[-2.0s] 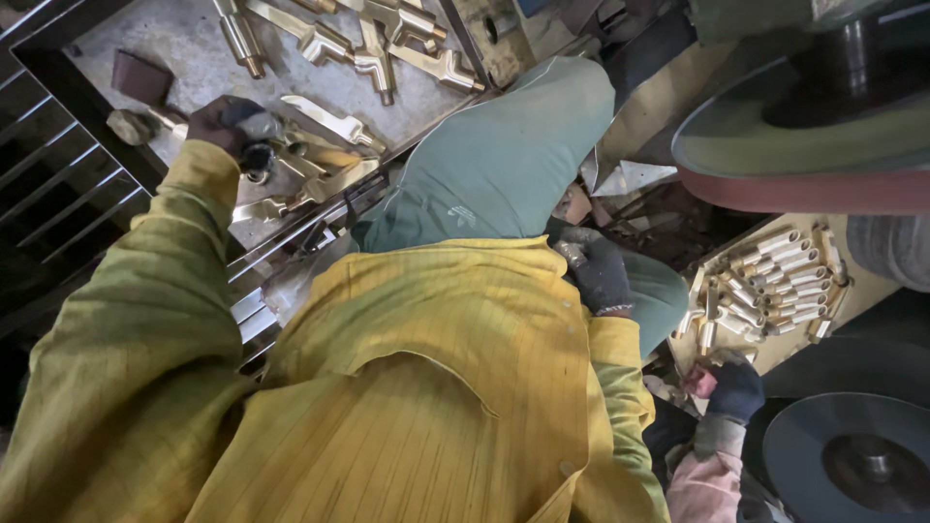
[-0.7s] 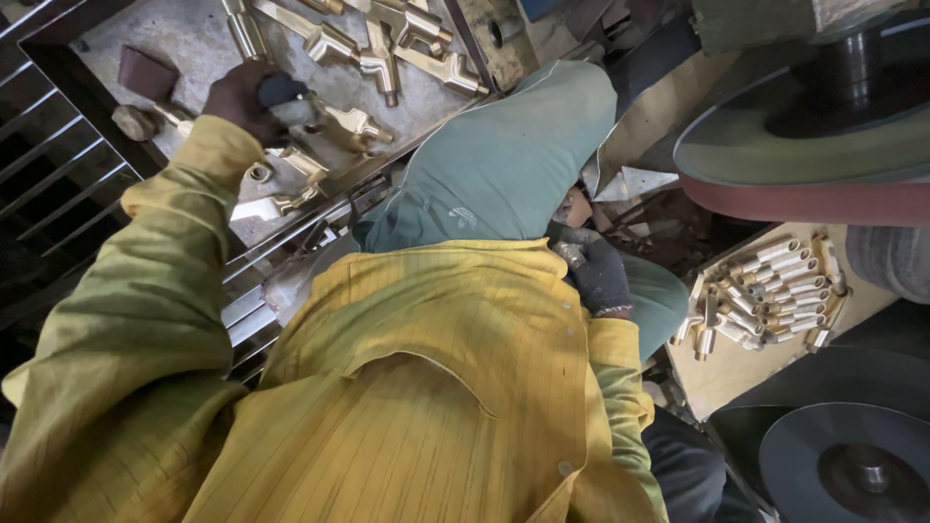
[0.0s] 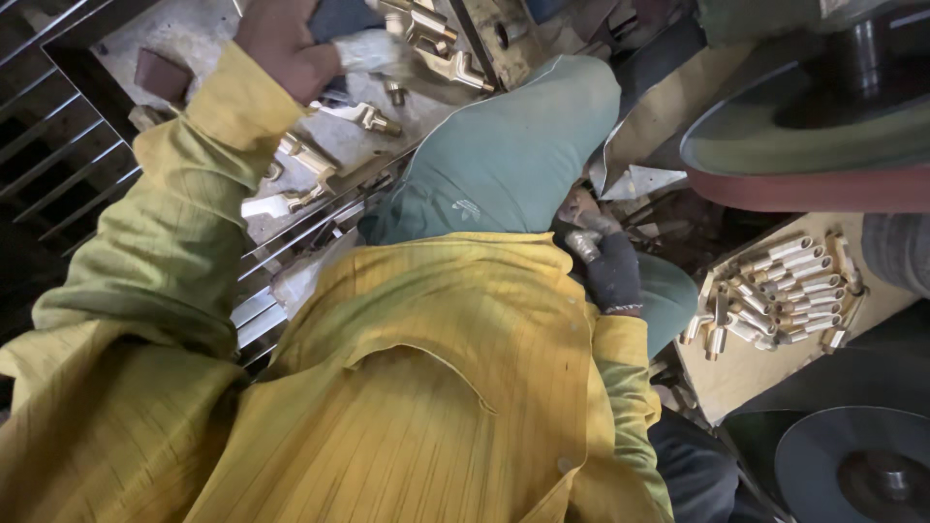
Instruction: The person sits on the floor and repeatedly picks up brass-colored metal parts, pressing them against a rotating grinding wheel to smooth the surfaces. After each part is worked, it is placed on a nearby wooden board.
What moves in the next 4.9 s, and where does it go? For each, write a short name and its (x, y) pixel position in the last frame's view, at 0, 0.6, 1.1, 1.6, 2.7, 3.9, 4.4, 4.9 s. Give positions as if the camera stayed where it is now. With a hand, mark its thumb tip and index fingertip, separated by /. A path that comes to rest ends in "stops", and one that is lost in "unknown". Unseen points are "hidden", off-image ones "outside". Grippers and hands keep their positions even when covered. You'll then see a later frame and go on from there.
brass faucet body: (417, 76) (625, 230) (670, 264) (667, 254) (661, 175) (674, 207) (696, 199) (665, 179)
left hand: (371, 47)/(355, 10) (569, 187)/(593, 142) (621, 240)/(658, 200) (619, 180)/(633, 158) (627, 122)/(645, 105) (652, 154)/(649, 128) (657, 134)/(665, 110) (638, 127)/(662, 91)
right hand: (571, 237)/(587, 220) (640, 283)/(666, 252) (678, 311)/(718, 295) (680, 297)/(727, 282) (694, 235)/(699, 225) (720, 229)/(686, 224) (700, 242)/(738, 224) (696, 236)/(696, 218)

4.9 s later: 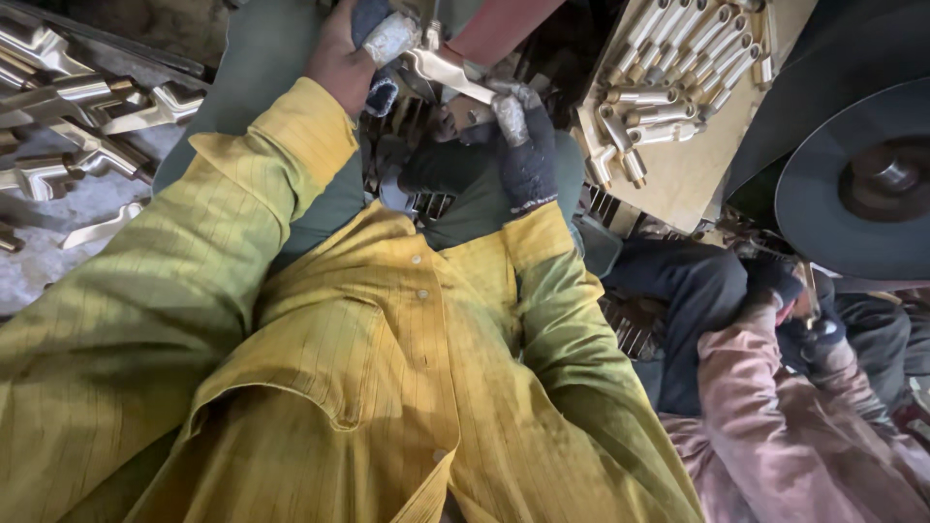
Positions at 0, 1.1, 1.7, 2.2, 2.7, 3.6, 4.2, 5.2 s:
brass faucet body: (443, 71) (502, 156) (488, 136) (464, 78) (467, 82) (457, 147) (477, 89) (449, 70)
left hand: (383, 39)/outside (421, 210)/(408, 157) (418, 168)/(419, 115) (436, 127)/(426, 82) (423, 115)/(429, 90) (413, 113)/(423, 85) (410, 86)/(418, 50) (403, 57)/(394, 46)
right hand: (506, 107)/(497, 89) (563, 169)/(579, 102) (547, 145)/(567, 95) (526, 48)/(531, 26) (525, 51)/(514, 40) (508, 218)/(488, 157) (519, 125)/(531, 99) (501, 84)/(490, 83)

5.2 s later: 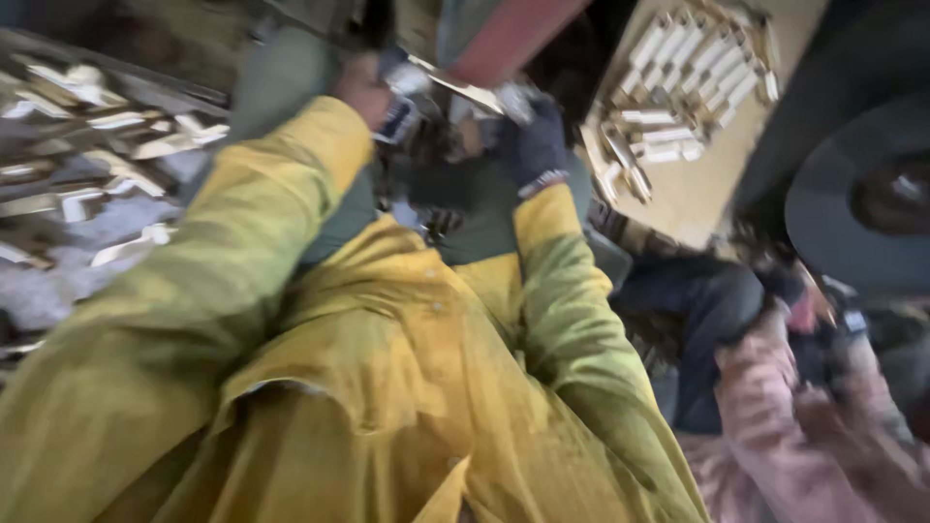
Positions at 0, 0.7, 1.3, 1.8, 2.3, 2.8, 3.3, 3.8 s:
brass faucet body: (458, 87) (456, 100) (474, 107) (486, 117) (485, 113) (464, 153) (482, 168) (724, 173)
left hand: (414, 77)/(405, 66) (418, 87)/(416, 82) (429, 101)/(425, 96) (440, 108)/(441, 98) (441, 105)/(435, 99) (412, 113)/(438, 85) (428, 125)/(457, 103) (320, 141)/(335, 112)
right hand: (507, 99)/(497, 98) (494, 101)/(486, 95) (521, 124)/(530, 112) (536, 132)/(541, 118) (525, 134)/(529, 128) (475, 238)/(499, 177) (490, 260)/(498, 188) (712, 192)/(699, 183)

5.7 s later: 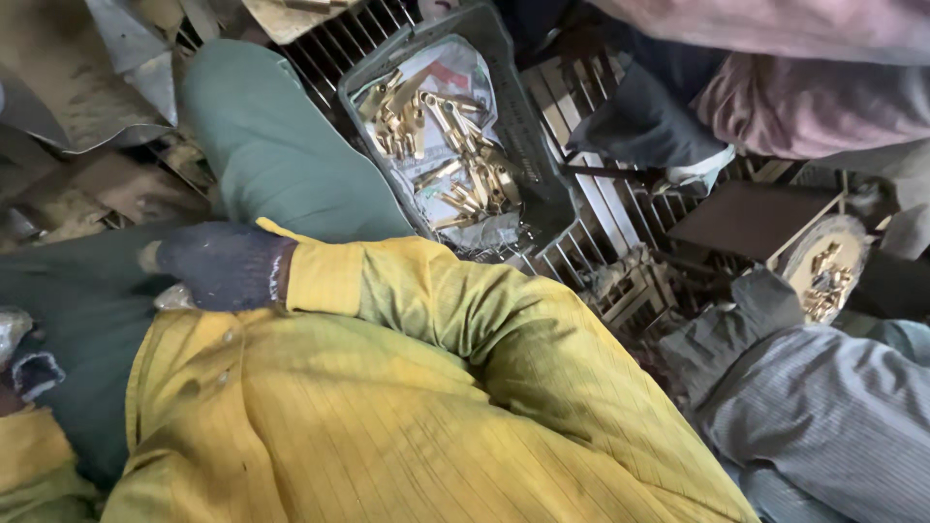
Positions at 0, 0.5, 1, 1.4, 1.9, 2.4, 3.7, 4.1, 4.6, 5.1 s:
right hand: (159, 309)/(143, 270) (138, 264)/(125, 229) (146, 257)/(132, 210) (148, 256)/(144, 217) (149, 267)/(137, 232) (175, 312)/(167, 280) (166, 331)/(158, 318) (167, 316)/(166, 305) (175, 307)/(170, 292) (167, 315)/(166, 303)

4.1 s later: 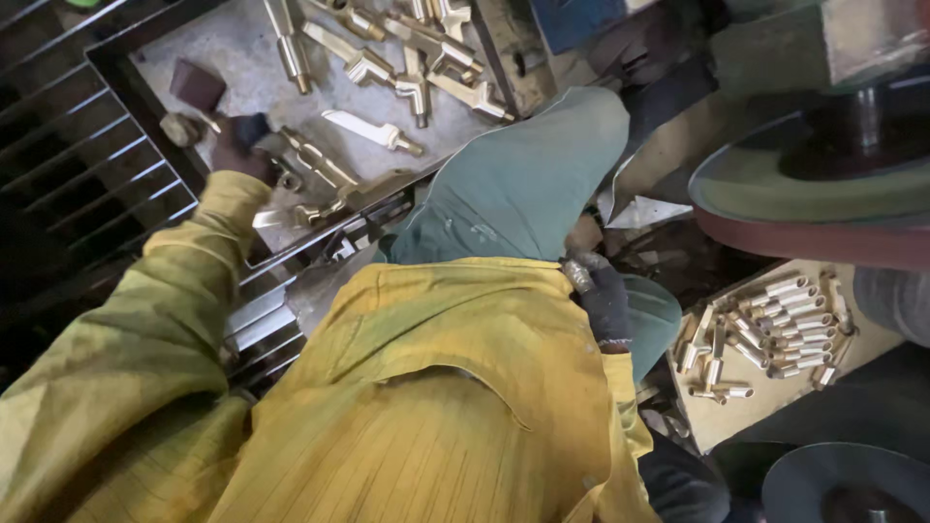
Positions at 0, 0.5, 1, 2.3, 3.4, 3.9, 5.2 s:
brass faucet body: (320, 160) (320, 160) (320, 160) (726, 313) (757, 283) (714, 234) (714, 219)
left hand: (274, 140)/(253, 120) (271, 151)/(260, 141) (282, 119)/(264, 111) (630, 221)/(655, 196) (648, 212)/(665, 196) (664, 163)/(664, 147) (661, 143)/(668, 131)
right hand: (573, 268)/(572, 257) (568, 261)/(569, 249) (565, 257)/(565, 249) (683, 345)/(715, 315) (746, 310)/(762, 286) (699, 274)/(695, 256) (707, 261)/(686, 245)

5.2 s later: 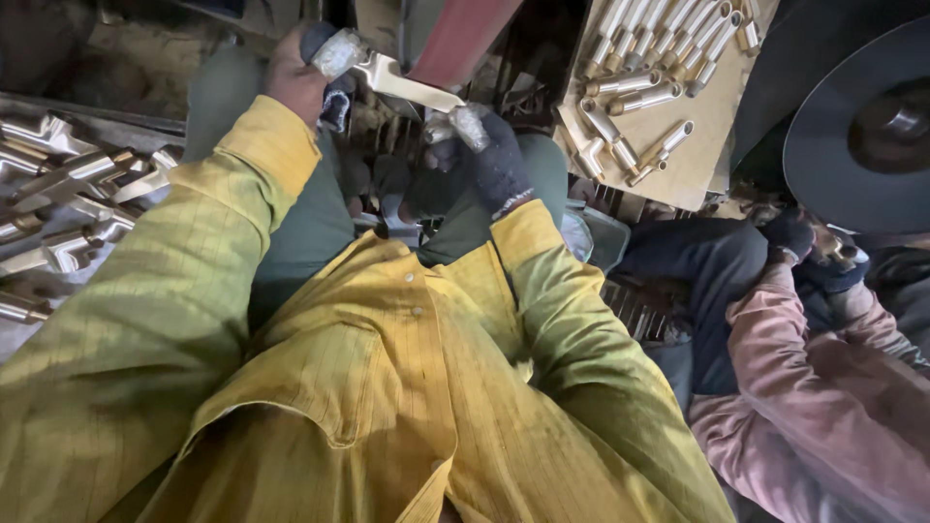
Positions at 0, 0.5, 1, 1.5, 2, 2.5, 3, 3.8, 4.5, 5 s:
brass faucet body: (407, 86) (401, 86) (390, 69) (374, 70) (413, 160) (409, 142) (421, 95) (405, 146) (480, 172) (679, 178)
left hand: (345, 55)/(341, 38) (328, 52)/(315, 28) (305, 49)/(296, 20) (297, 45)/(287, 11) (363, 229)/(335, 185) (366, 215)/(352, 175) (409, 161)/(386, 130) (319, 215)/(314, 165) (417, 242)/(406, 192) (334, 195)/(319, 160)
right hand: (462, 114)/(442, 116) (454, 114)/(439, 111) (439, 97)/(415, 108) (431, 90)/(413, 94) (461, 162)/(440, 129) (451, 120)/(431, 99) (452, 86)/(426, 88) (466, 160)/(455, 126) (462, 209)/(454, 163) (679, 189)/(661, 185)

